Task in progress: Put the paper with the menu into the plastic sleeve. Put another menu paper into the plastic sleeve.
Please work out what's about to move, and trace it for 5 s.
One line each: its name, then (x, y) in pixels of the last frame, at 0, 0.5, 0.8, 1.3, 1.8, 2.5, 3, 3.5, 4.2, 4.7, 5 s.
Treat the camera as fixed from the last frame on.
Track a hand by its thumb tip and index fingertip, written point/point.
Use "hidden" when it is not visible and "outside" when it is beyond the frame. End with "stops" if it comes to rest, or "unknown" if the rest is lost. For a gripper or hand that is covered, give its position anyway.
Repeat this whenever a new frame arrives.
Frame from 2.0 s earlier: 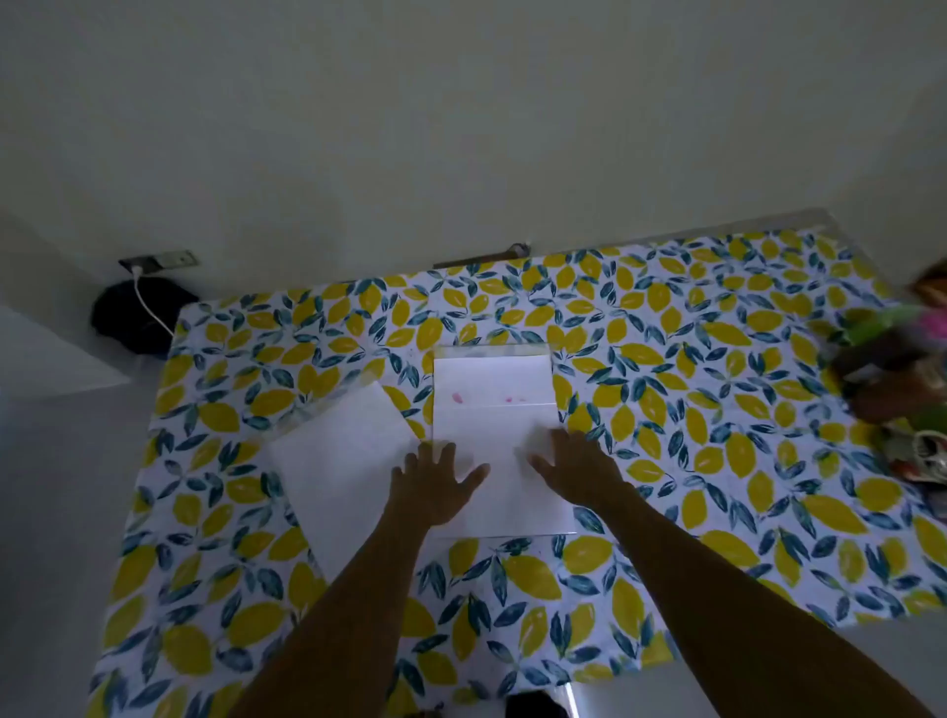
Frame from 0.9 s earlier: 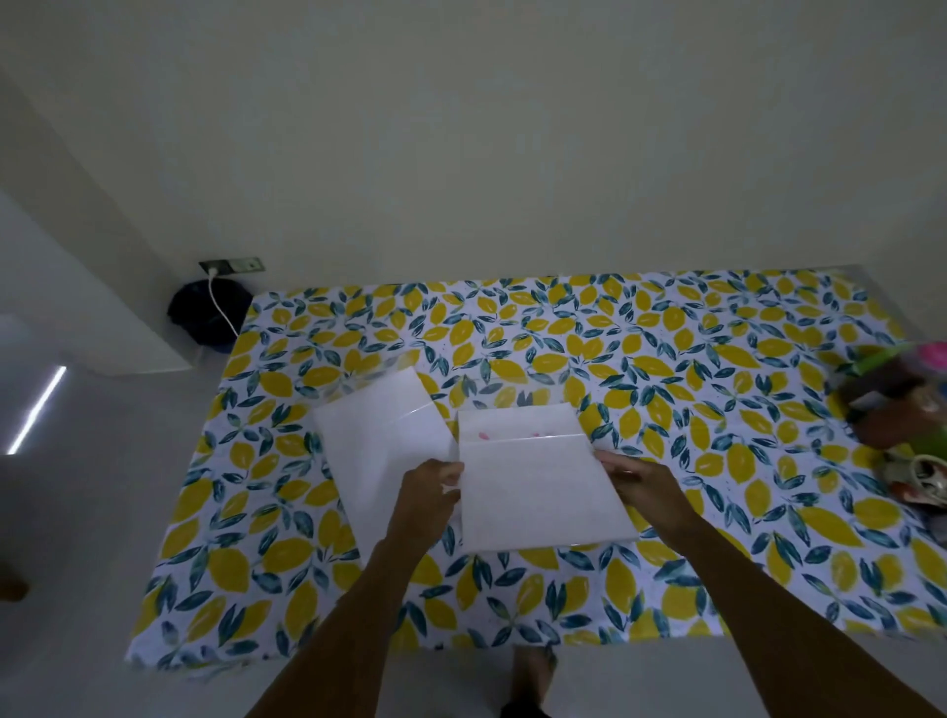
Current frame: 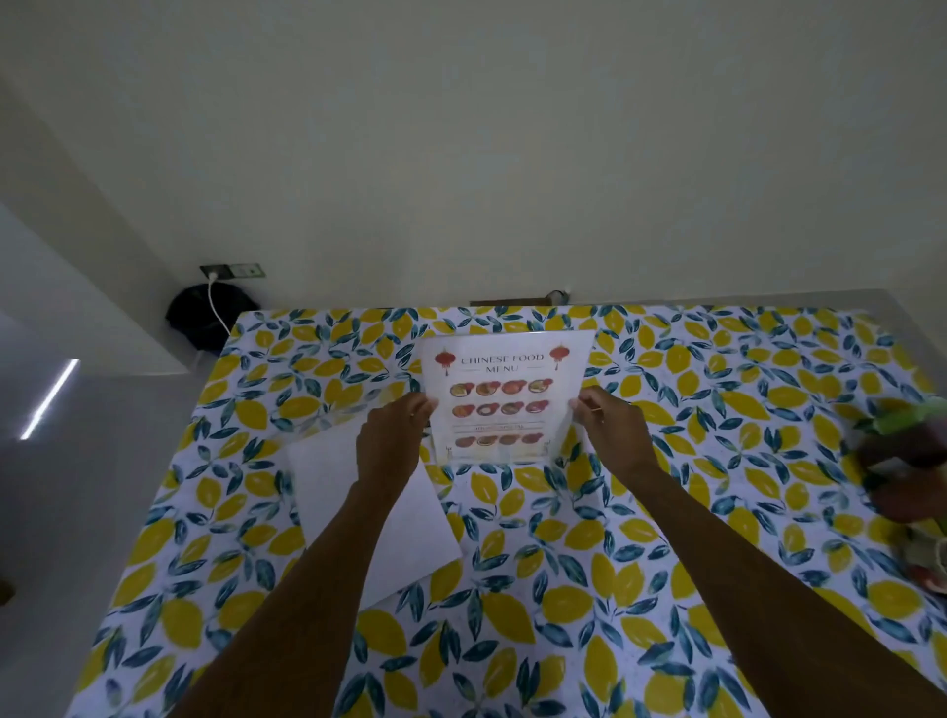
Thai food menu in clear stand: (370, 503) (370, 503) (370, 503) (370, 503) (359, 504) (348, 511) (323, 509) (321, 431) (331, 400) stops
left hand: (430, 398)/(428, 405) (431, 386)/(428, 398) (427, 400)/(425, 406) (361, 480)/(356, 466) (306, 547)/(304, 532) (256, 547)/(265, 520) (219, 530)/(237, 514) (231, 435)/(235, 449) (245, 392)/(254, 402) stops
right hand: (575, 401)/(579, 411) (571, 392)/(574, 400) (567, 399)/(573, 406) (471, 481)/(497, 460) (408, 531)/(437, 510) (422, 534)/(416, 501) (408, 522)/(393, 506) (390, 423)/(394, 430) (399, 392)/(403, 401) stops

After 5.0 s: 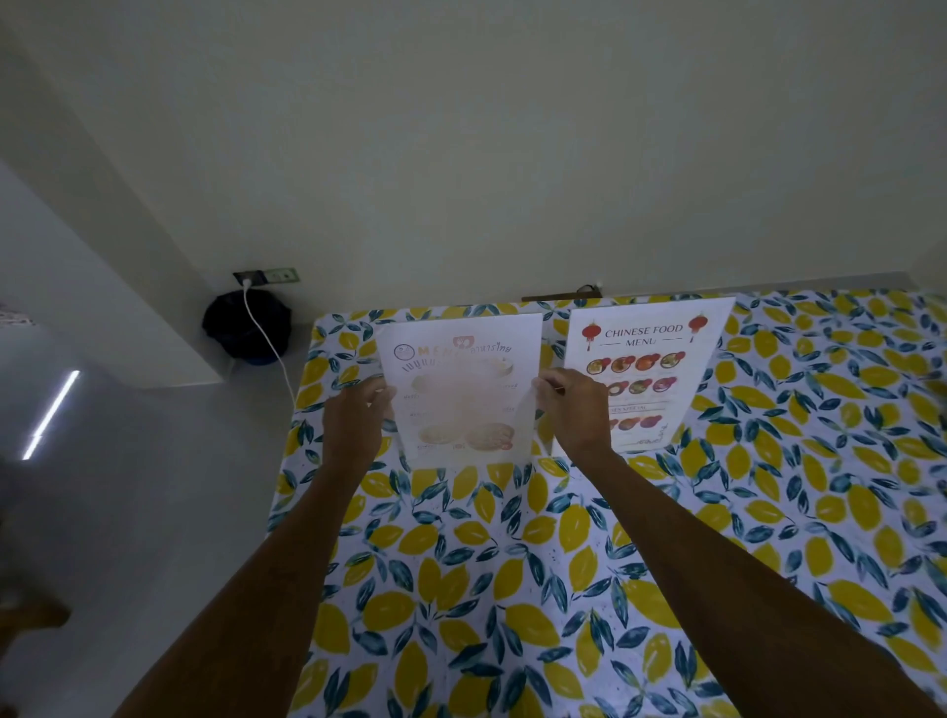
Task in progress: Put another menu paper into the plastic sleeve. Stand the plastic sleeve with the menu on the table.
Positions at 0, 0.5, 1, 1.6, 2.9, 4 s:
Chinese food menu in clear stand: (639, 378) (639, 378) (639, 378) (639, 378) (651, 358) outside
left hand: (390, 387)/(391, 400) (391, 398)/(387, 394) (408, 417)/(408, 403) (470, 448)/(454, 436) (602, 398)/(581, 382) (928, 262)/(900, 262)
right hand: (539, 379)/(538, 390) (541, 388)/(541, 399) (543, 409)/(546, 414) (585, 448)/(586, 419) (717, 396)/(732, 401) outside

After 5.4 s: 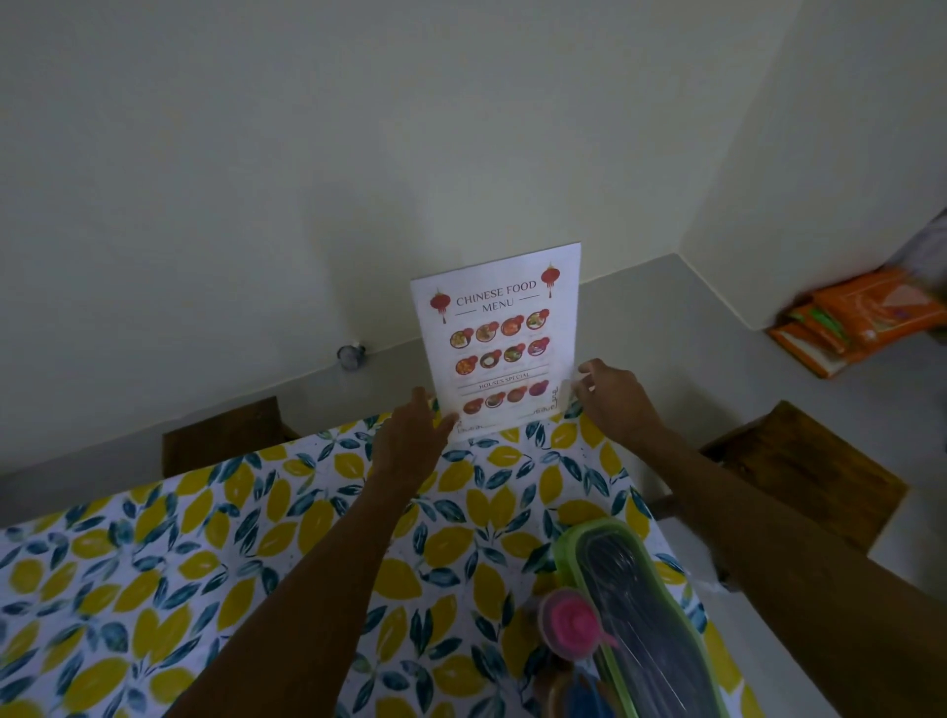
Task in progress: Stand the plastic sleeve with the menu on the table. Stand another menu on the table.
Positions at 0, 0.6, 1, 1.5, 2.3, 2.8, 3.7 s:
left hand: (457, 411)/(427, 402) (369, 508)/(329, 454) outside outside outside outside outside
right hand: (576, 381)/(583, 372) (479, 467)/(500, 401) outside/(134, 629) outside outside outside outside

